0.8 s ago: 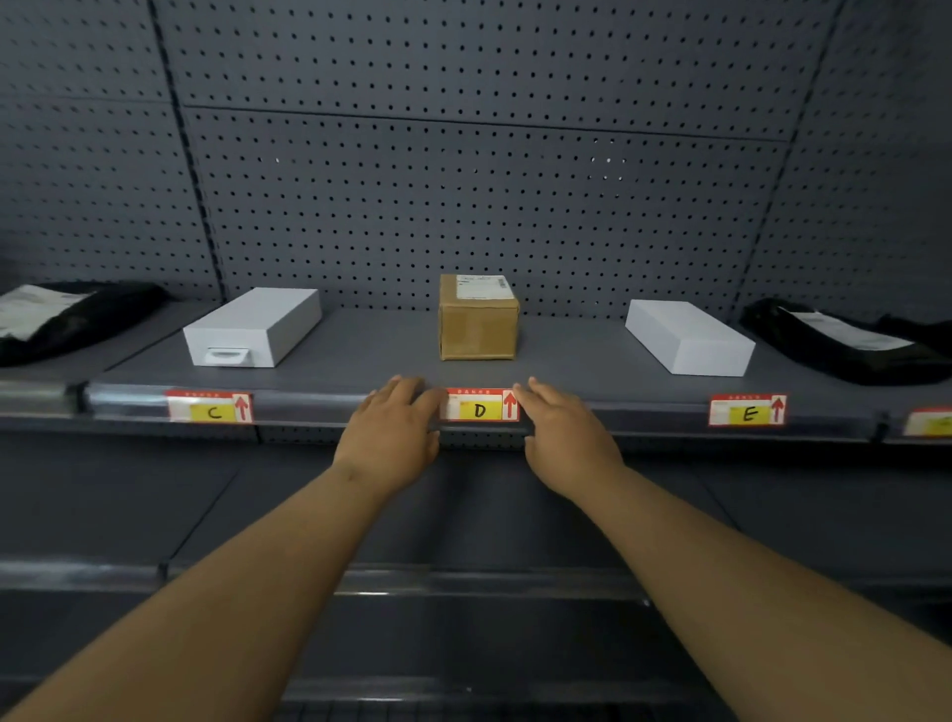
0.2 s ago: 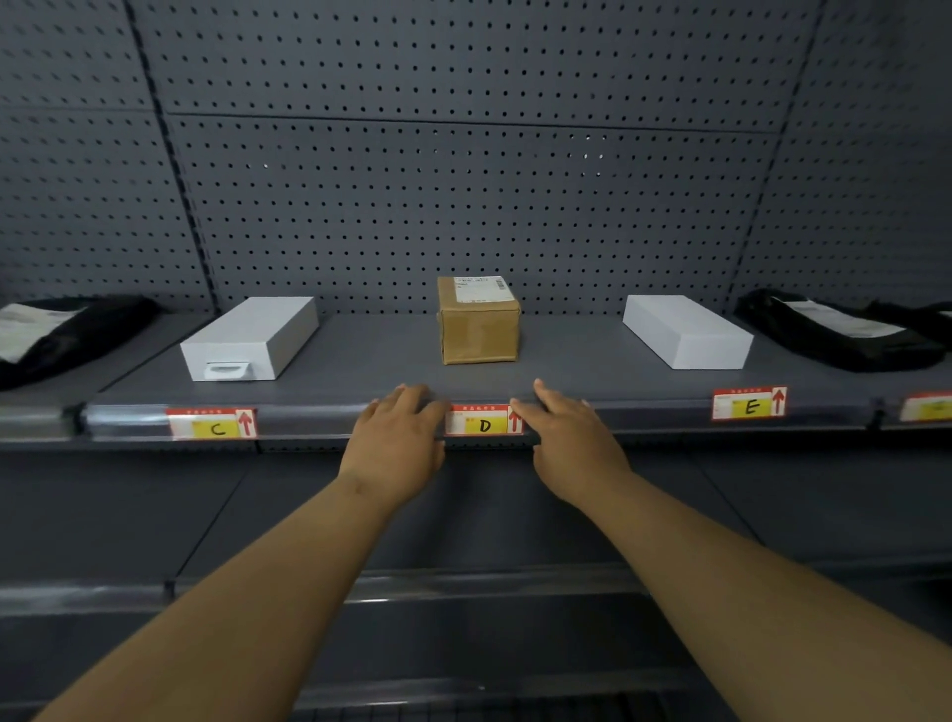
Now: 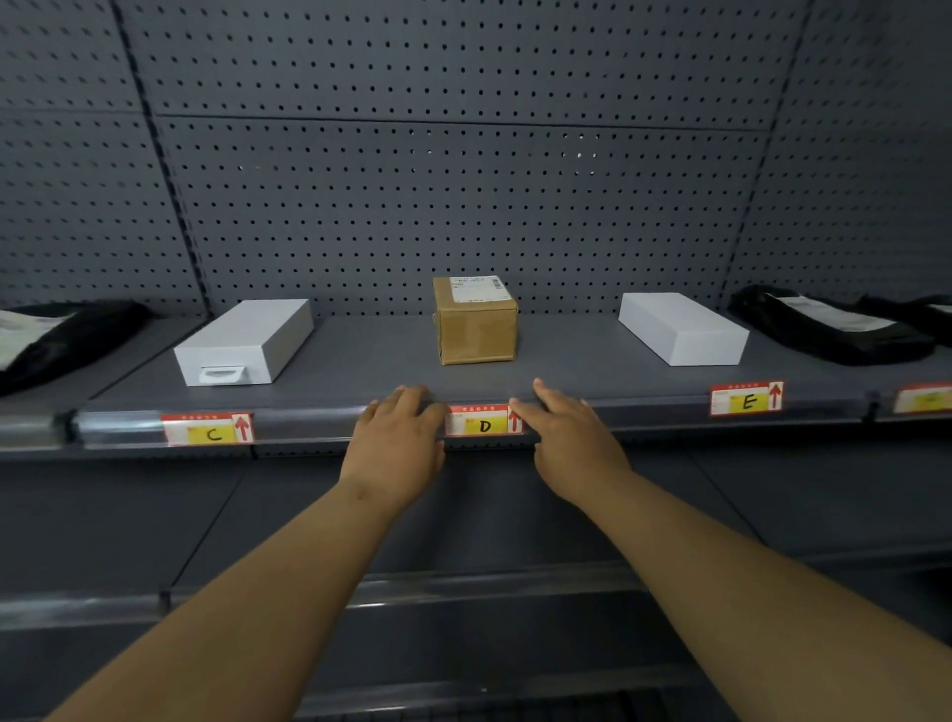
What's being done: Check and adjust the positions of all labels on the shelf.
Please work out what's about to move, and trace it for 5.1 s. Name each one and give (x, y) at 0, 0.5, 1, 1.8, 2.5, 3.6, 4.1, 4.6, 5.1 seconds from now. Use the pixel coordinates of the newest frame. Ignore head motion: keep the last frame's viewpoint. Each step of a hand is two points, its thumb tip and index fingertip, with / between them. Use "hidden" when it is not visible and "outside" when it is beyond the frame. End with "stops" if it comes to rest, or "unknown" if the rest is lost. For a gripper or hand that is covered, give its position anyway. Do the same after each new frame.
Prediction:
red and yellow label F: (924, 399) (924, 399) (924, 399) (924, 399) (924, 399) (924, 399) (931, 398) outside outside
left hand: (443, 434)/(446, 400) (493, 425)/(500, 386) (681, 419)/(681, 366) (712, 424)/(711, 378) (712, 428)/(708, 390) (784, 418)/(782, 379) (902, 418)/(909, 360) (905, 422)/(907, 370) outside
right hand: (551, 436)/(512, 384) (591, 425)/(571, 371) (764, 414)/(748, 359) (802, 421)/(772, 366) (804, 425)/(764, 381) (885, 391)/(846, 342) outside outside/(948, 375) outside

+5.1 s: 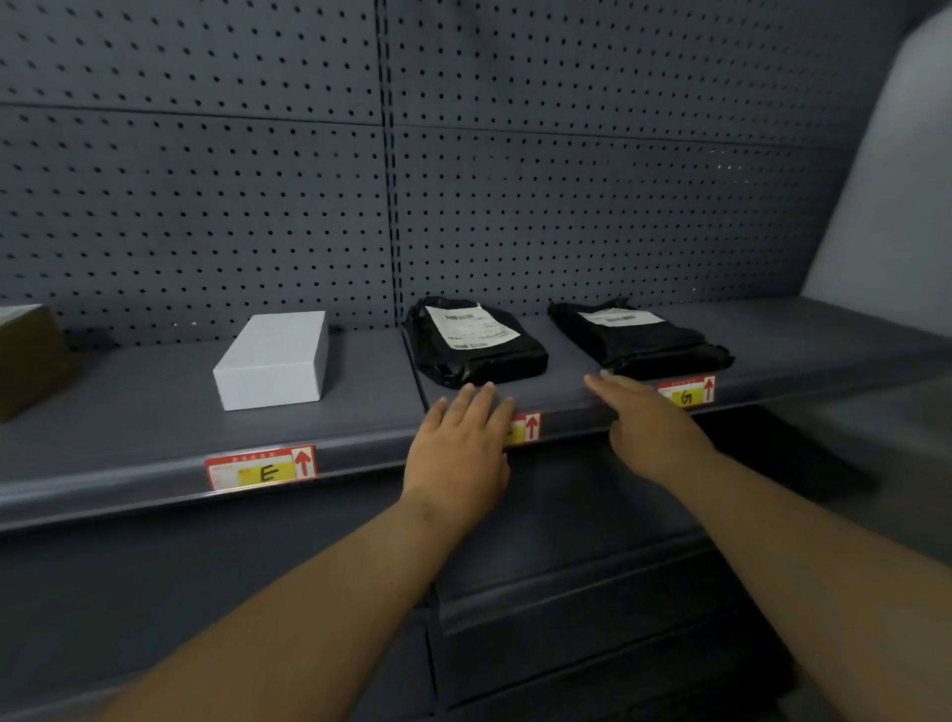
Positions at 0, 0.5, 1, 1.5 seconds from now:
left hand: (507, 444)/(510, 383) (633, 424)/(634, 367) (656, 419)/(656, 371) (655, 414)/(652, 379)
right hand: (619, 426)/(586, 369) (712, 421)/(707, 364) (727, 426)/(709, 364) (721, 418)/(703, 379)

